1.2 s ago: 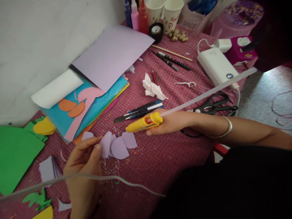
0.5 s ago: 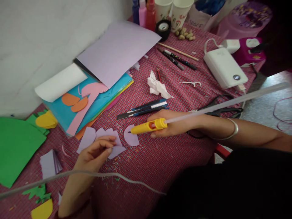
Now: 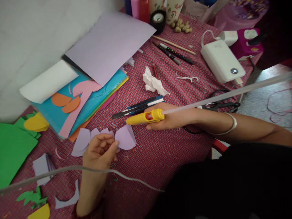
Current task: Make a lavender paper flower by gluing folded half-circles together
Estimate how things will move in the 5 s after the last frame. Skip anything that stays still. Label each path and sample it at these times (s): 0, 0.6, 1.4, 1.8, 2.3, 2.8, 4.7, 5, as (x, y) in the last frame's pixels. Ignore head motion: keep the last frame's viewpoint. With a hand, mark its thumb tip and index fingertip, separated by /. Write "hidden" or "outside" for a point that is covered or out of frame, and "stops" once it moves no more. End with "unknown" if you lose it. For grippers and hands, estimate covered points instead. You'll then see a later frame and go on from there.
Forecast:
left hand: (120, 141)/(112, 138) (121, 137)/(118, 135) (121, 135)/(118, 134) (122, 135)/(118, 134) (122, 134)/(119, 133) (122, 134)/(118, 133) (94, 151)/(89, 142) (103, 146)/(104, 135)

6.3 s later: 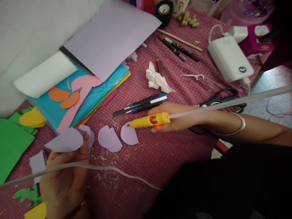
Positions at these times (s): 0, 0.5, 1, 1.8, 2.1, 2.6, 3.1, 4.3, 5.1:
yellow hot glue gun: (151, 120) (150, 120) (150, 120) (152, 129) stops
folded lavender paper half-circle: (66, 141) (76, 138) (88, 135) (97, 134) stops
left hand: (77, 143)/(79, 134) (90, 140)/(82, 139) (96, 138)/(91, 134) (103, 137)/(102, 135) (104, 137)/(104, 136) stops

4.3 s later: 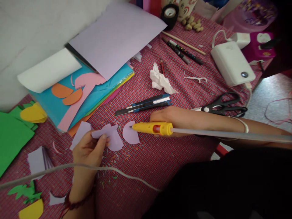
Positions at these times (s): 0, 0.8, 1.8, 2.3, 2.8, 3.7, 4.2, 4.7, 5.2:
yellow hot glue gun: (153, 128) (154, 129) (154, 130) (154, 131) (155, 134) (156, 136) (155, 131) (157, 129) (158, 132)
right hand: (157, 134)/(159, 130) (158, 133)/(161, 131) (158, 133)/(160, 131) (160, 134)/(160, 132) (158, 135)/(157, 133) (159, 136)/(157, 135) (157, 138)/(159, 133) (158, 140)/(159, 134) (159, 144)/(158, 135)

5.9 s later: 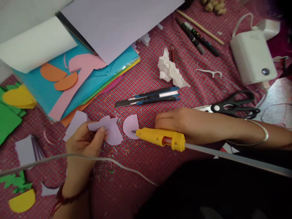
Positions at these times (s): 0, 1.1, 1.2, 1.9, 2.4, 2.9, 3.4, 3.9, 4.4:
yellow hot glue gun: (161, 137) (162, 140) (162, 140) (162, 141) (163, 142) (163, 143) stops
right hand: (164, 139)/(162, 137) (165, 140)/(163, 139) (165, 141)/(163, 139) (166, 139)/(162, 138) (167, 139)/(162, 139) (167, 140)/(163, 139) (168, 140)/(163, 139) (168, 138)/(165, 140) (169, 137)/(162, 140)

